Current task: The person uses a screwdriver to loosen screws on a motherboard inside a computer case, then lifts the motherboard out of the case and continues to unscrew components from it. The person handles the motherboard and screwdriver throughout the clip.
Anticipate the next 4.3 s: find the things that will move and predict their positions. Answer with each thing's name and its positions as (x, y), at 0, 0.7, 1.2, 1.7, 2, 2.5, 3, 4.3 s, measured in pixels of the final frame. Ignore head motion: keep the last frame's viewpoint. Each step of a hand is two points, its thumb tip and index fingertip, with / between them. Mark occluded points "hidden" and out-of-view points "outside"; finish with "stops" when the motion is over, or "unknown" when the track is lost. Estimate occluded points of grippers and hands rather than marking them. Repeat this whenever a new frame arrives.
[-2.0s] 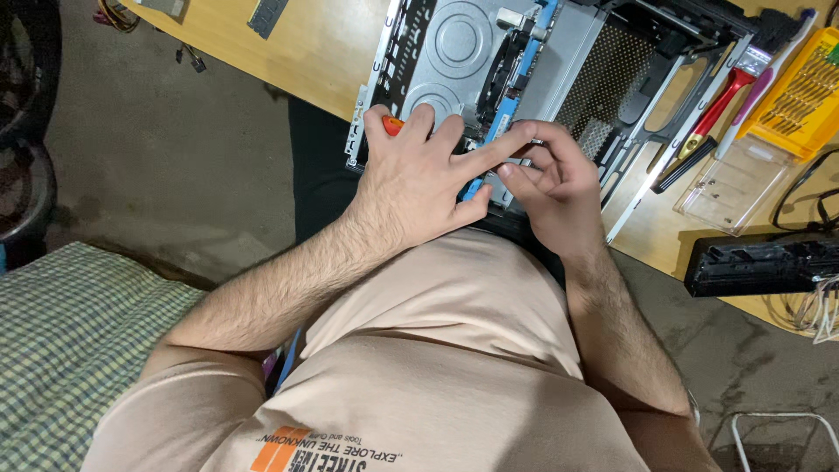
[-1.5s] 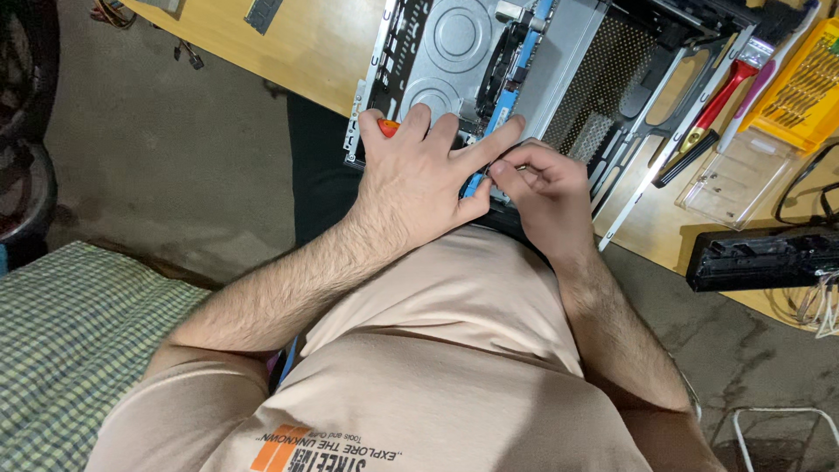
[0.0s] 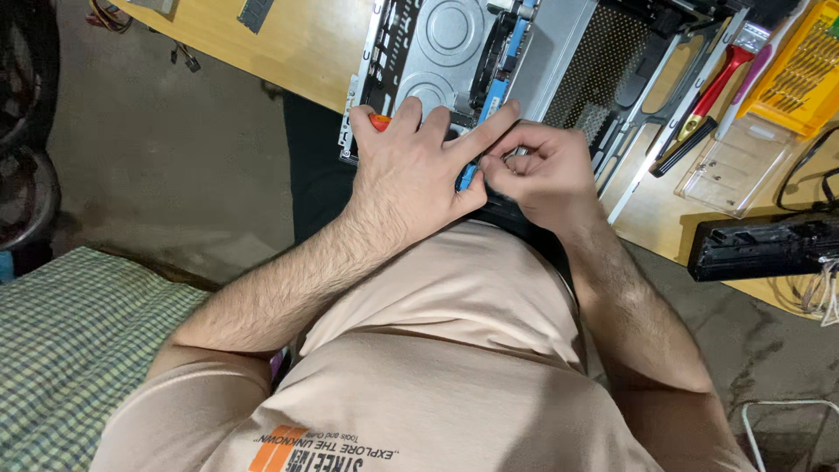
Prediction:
left hand: (484, 167)/(514, 103) (486, 170)/(519, 102) (486, 168)/(518, 101) (487, 168)/(520, 101) (488, 169)/(519, 102) (487, 173)/(520, 103) (489, 167)/(523, 94) (493, 173)/(459, 94)

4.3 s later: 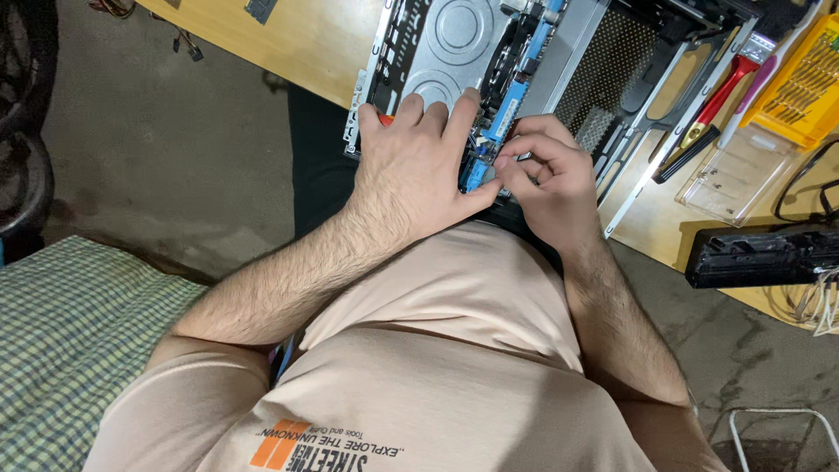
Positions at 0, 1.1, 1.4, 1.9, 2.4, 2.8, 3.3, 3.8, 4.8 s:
orange-handled screwdriver: (385, 119) (387, 124) (389, 125) (411, 145) (433, 165) (434, 166) (432, 164) (432, 162) (447, 167)
left hand: (500, 173)/(468, 93) (498, 183)/(464, 104) (500, 184)/(467, 105) (481, 194)/(448, 155) (476, 179)/(483, 159) stops
right hand: (500, 160)/(497, 161) (503, 158)/(503, 165) (502, 160)/(501, 164) (498, 162)/(495, 167) (510, 149)/(498, 160) (496, 162)/(496, 156) (493, 159)/(497, 153) (493, 161)/(495, 154) (502, 155)/(499, 137)

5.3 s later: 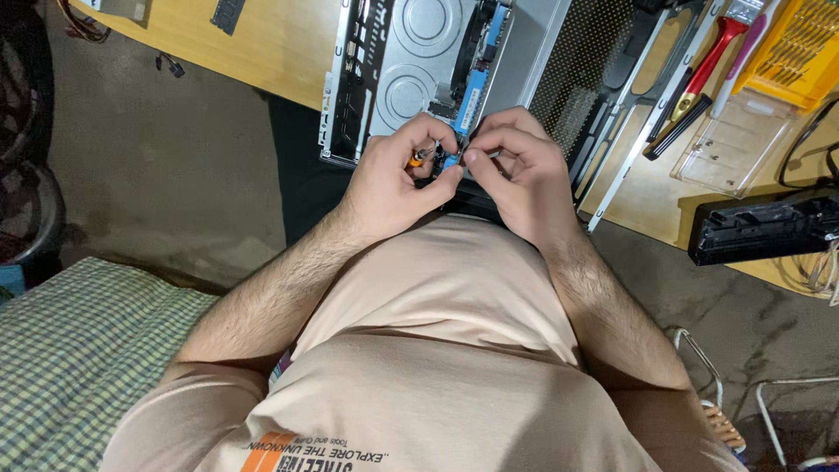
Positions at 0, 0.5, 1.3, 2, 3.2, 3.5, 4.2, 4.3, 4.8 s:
orange-handled screwdriver: (416, 160) (407, 153) (409, 153) (385, 129) (389, 137) (389, 136) (412, 139) stops
left hand: (458, 170)/(453, 152) (444, 153)/(457, 149) (446, 146)/(450, 139) (414, 141)/(416, 136) (431, 140)/(418, 143) (429, 138)/(416, 141) (419, 139)/(408, 132) stops

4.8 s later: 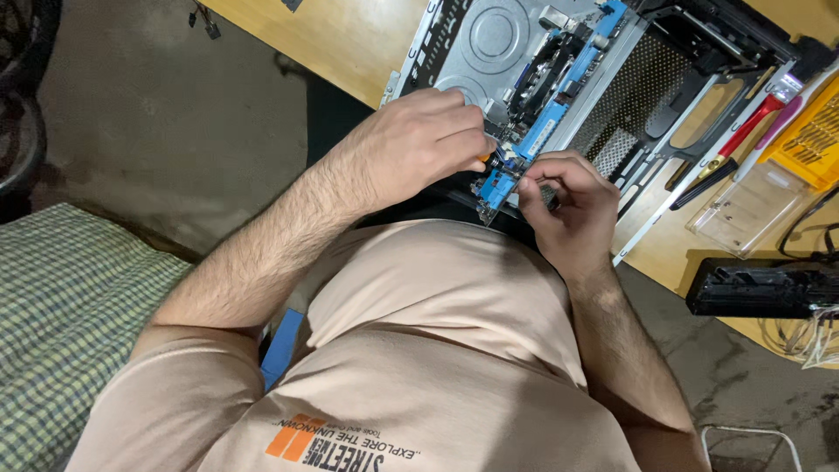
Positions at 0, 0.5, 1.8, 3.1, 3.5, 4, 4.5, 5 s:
orange-handled screwdriver: (484, 157) (481, 156) (474, 163) (492, 140) (494, 142) (470, 177) (452, 167) (455, 164)
left hand: (493, 162)/(479, 152) (491, 166)/(475, 148) (496, 171)/(506, 164) (506, 157)/(492, 156) (510, 157)/(496, 156) (512, 200)/(513, 164) (483, 188)/(479, 156) (486, 183)/(480, 150)
right hand: (522, 175)/(526, 179) (526, 174)/(526, 178) (522, 174)/(522, 166) (516, 175)/(518, 168) (518, 178)/(520, 167) (514, 180)/(518, 171) (517, 172)/(519, 157) (522, 177)/(523, 165)

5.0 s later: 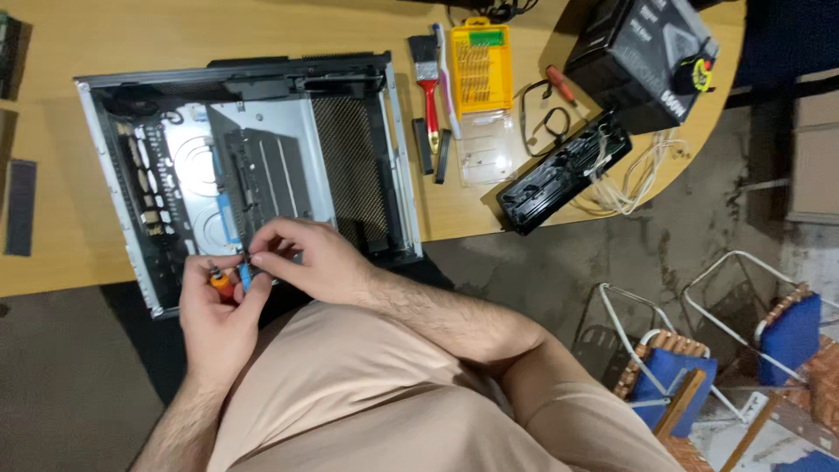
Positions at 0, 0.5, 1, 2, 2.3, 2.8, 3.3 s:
orange-handled screwdriver: (220, 282) (226, 285) (222, 288) (223, 289) (209, 290) (248, 283) (184, 281)
motherboard with blue slots: (239, 194) (229, 193) (222, 198) (226, 199) (213, 200) (259, 192) (298, 188)
left hand: (261, 276)/(235, 257) (265, 277)/(241, 260) (258, 283)/(236, 263) (256, 282)/(237, 263) (246, 282)/(224, 257) (291, 288)/(264, 252) (217, 260)/(202, 286)
right hand: (256, 259)/(252, 250) (258, 261)/(251, 251) (246, 263)/(244, 257) (248, 261)/(245, 255) (248, 263)/(240, 253) (241, 213)/(273, 167) (370, 196)/(368, 172)

